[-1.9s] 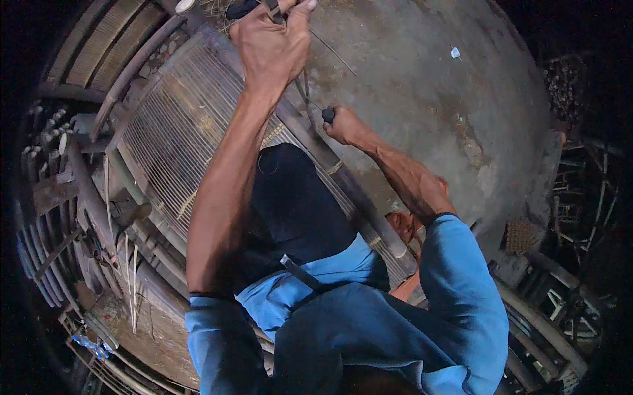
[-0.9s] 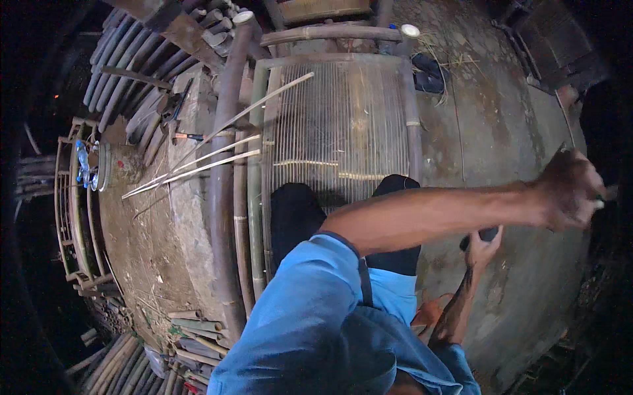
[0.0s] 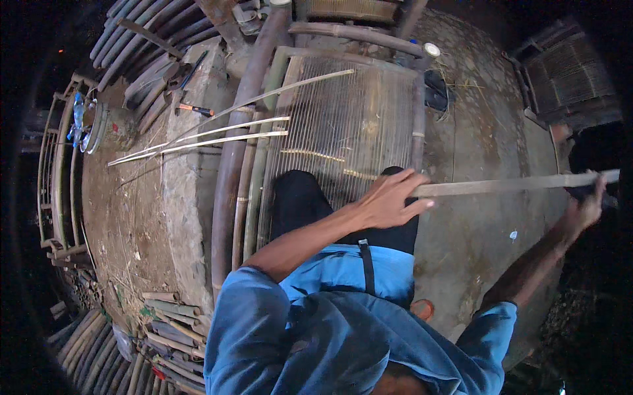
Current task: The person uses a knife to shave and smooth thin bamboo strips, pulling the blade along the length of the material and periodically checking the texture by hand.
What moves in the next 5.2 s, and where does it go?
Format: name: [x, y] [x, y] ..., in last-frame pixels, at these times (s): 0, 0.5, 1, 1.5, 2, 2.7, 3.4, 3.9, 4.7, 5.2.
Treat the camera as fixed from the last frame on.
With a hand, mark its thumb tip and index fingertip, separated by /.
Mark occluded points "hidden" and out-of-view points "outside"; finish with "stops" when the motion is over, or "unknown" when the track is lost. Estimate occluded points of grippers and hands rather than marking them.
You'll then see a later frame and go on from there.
large knife with black handle: [582, 192] [476, 195] [432, 204] [381, 237] [378, 242] [384, 240] [381, 236] [461, 219] [416, 217] [399, 218]
long bamboo strip: [514, 185] [441, 170] [426, 179] [433, 207] [445, 204] [437, 210] [437, 208] [438, 214] [429, 214] [424, 213]
left hand: [424, 209]/[425, 178] [371, 232]/[374, 234] [369, 233]/[368, 238] [390, 241]/[389, 251] [383, 253]/[382, 261] [389, 256]/[389, 262] [385, 263]/[384, 266] [365, 272]/[365, 280] [375, 263]/[378, 272] [371, 264]/[373, 275]
right hand: [594, 181]/[594, 172] [471, 199]/[476, 199] [430, 227]/[432, 230] [399, 251]/[409, 254] [397, 259]/[406, 262] [399, 259]/[406, 259] [397, 257]/[405, 260] [451, 232]/[448, 242] [420, 236]/[422, 245] [414, 239]/[417, 249]

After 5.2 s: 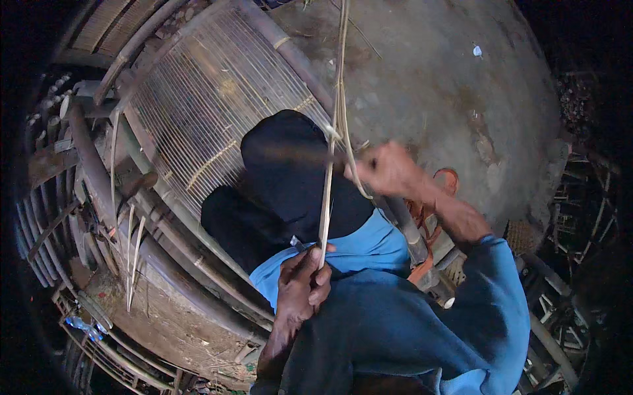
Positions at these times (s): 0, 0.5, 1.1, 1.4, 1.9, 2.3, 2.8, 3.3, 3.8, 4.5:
large knife with black handle: [316, 156] [333, 139] [312, 204] [354, 103] [306, 169] [300, 180] [335, 135] [334, 122] [343, 105] [310, 180]
long bamboo strip: [333, 133] [331, 132] [324, 122] [328, 128] [320, 130] [322, 132] [318, 137] [314, 141] [326, 141] [333, 121]
left hand: [314, 249]/[331, 252] [307, 254]/[325, 259] [306, 250]/[323, 247] [313, 255]/[324, 248] [312, 252]/[320, 244] [312, 267]/[323, 261] [308, 274]/[317, 269] [301, 270]/[319, 266] [307, 269]/[324, 268] [313, 252]/[331, 249]
right hand: [349, 169]/[369, 166] [351, 168]/[373, 162] [345, 188]/[366, 171] [359, 115]/[372, 141] [338, 180]/[362, 166] [336, 178]/[357, 164] [348, 134]/[368, 135] [347, 142]/[370, 143] [355, 120]/[381, 129] [346, 188]/[371, 171]

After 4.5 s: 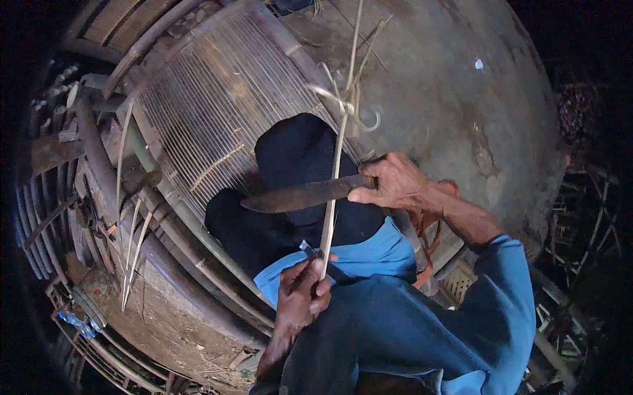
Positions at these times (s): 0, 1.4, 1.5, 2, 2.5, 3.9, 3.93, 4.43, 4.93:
large knife with black handle: [316, 193] [338, 142] [317, 195] [363, 126] [328, 174] [326, 109] [326, 119] [319, 136] [332, 131]
long bamboo strip: [340, 138] [334, 134] [335, 132] [328, 135] [325, 130] [327, 137] [328, 135] [322, 143] [319, 133]
left hand: [317, 259]/[334, 257] [311, 261]/[329, 257] [310, 263]/[329, 258] [319, 257]/[324, 244] [322, 241]/[331, 231] [308, 273]/[321, 267] [309, 272]/[322, 267] [305, 279]/[319, 277] [286, 299]/[297, 299]
right hand: [350, 201]/[373, 187] [360, 159]/[377, 155] [352, 189]/[370, 171] [380, 139]/[387, 152] [353, 209]/[377, 199] [346, 139]/[363, 145] [348, 132]/[363, 141] [346, 159]/[369, 161] [346, 139]/[372, 141]

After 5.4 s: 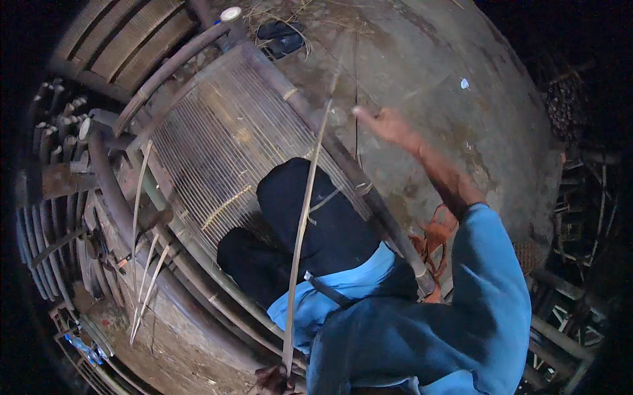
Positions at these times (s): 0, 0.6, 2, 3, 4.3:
large knife with black handle: [324, 192] [314, 223] [308, 173] [368, 70] [395, 152]
long bamboo strip: [310, 188] [302, 164] [303, 182] [290, 168] outside
left hand: [272, 364]/[277, 358] [311, 265]/[309, 249] [299, 336]/[297, 317] [269, 332]/[286, 317] unknown
right hand: [356, 113]/[373, 127] [342, 229]/[365, 212] [330, 179]/[358, 166] [367, 84]/[379, 102] [411, 175]/[412, 166]

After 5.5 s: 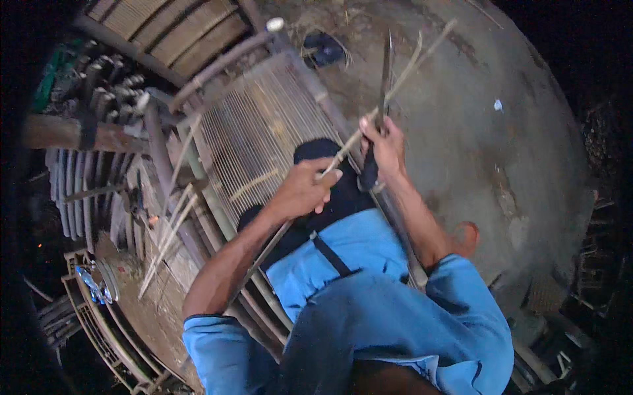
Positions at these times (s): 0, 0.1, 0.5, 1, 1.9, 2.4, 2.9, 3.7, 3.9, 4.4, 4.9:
large knife with black handle: [383, 99] [384, 95] [372, 118] [327, 214] [356, 151] [346, 163] [346, 160] [340, 166] [345, 161] [341, 168] [359, 131]
long bamboo strip: [341, 155] [333, 169] [338, 172] [332, 189] [329, 193] [327, 195] [329, 178] [330, 186] [328, 186] [326, 186] [330, 197]
left hand: [339, 183]/[339, 181] [324, 211]/[316, 189] [300, 258]/[308, 252] [323, 230]/[328, 224] [291, 304]/[293, 299] [289, 315]/[290, 311] [302, 273]/[311, 271] [296, 288]/[307, 293] [295, 295]/[306, 301] [293, 302]/[304, 307] [284, 306]/[300, 317]
right hand: [363, 119]/[366, 119] [363, 112]/[366, 111] [373, 122]/[380, 120] [342, 224]/[365, 214] [362, 157]/[379, 171] [356, 177]/[375, 182] [357, 170]/[377, 177] [355, 177]/[378, 184] [353, 172]/[376, 181] [351, 174]/[374, 180] [374, 141]/[394, 164]

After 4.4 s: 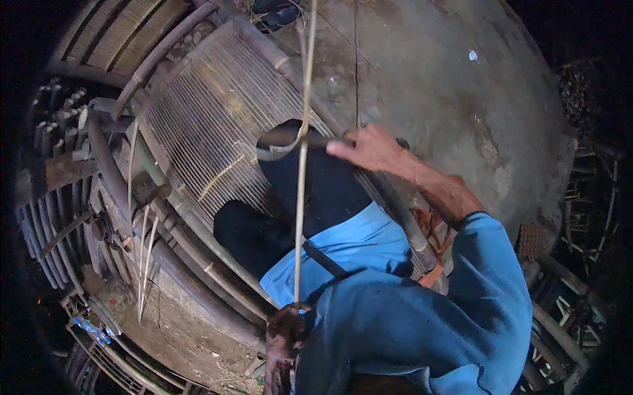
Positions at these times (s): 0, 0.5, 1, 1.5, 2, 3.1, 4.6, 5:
large knife with black handle: [316, 142] [332, 96] [306, 212] [319, 137] [351, 77] [334, 117] [307, 176] [330, 120]
long bamboo strip: [302, 168] [307, 176] [306, 168] [305, 163] [301, 161] [297, 203] [298, 187] [298, 200]
left hand: [294, 308]/[307, 310] [285, 309]/[304, 316] [295, 293]/[302, 289] [291, 303]/[299, 298] [288, 305]/[296, 300] [285, 241]/[300, 231] [287, 274]/[290, 277] [285, 260]/[296, 260]
right hand: [331, 150]/[356, 150] [351, 106]/[377, 128] [331, 217]/[355, 196] [335, 147]/[364, 154] [360, 83]/[379, 95] [295, 96]/[307, 94] [327, 181]/[352, 175] [345, 127]/[362, 136]

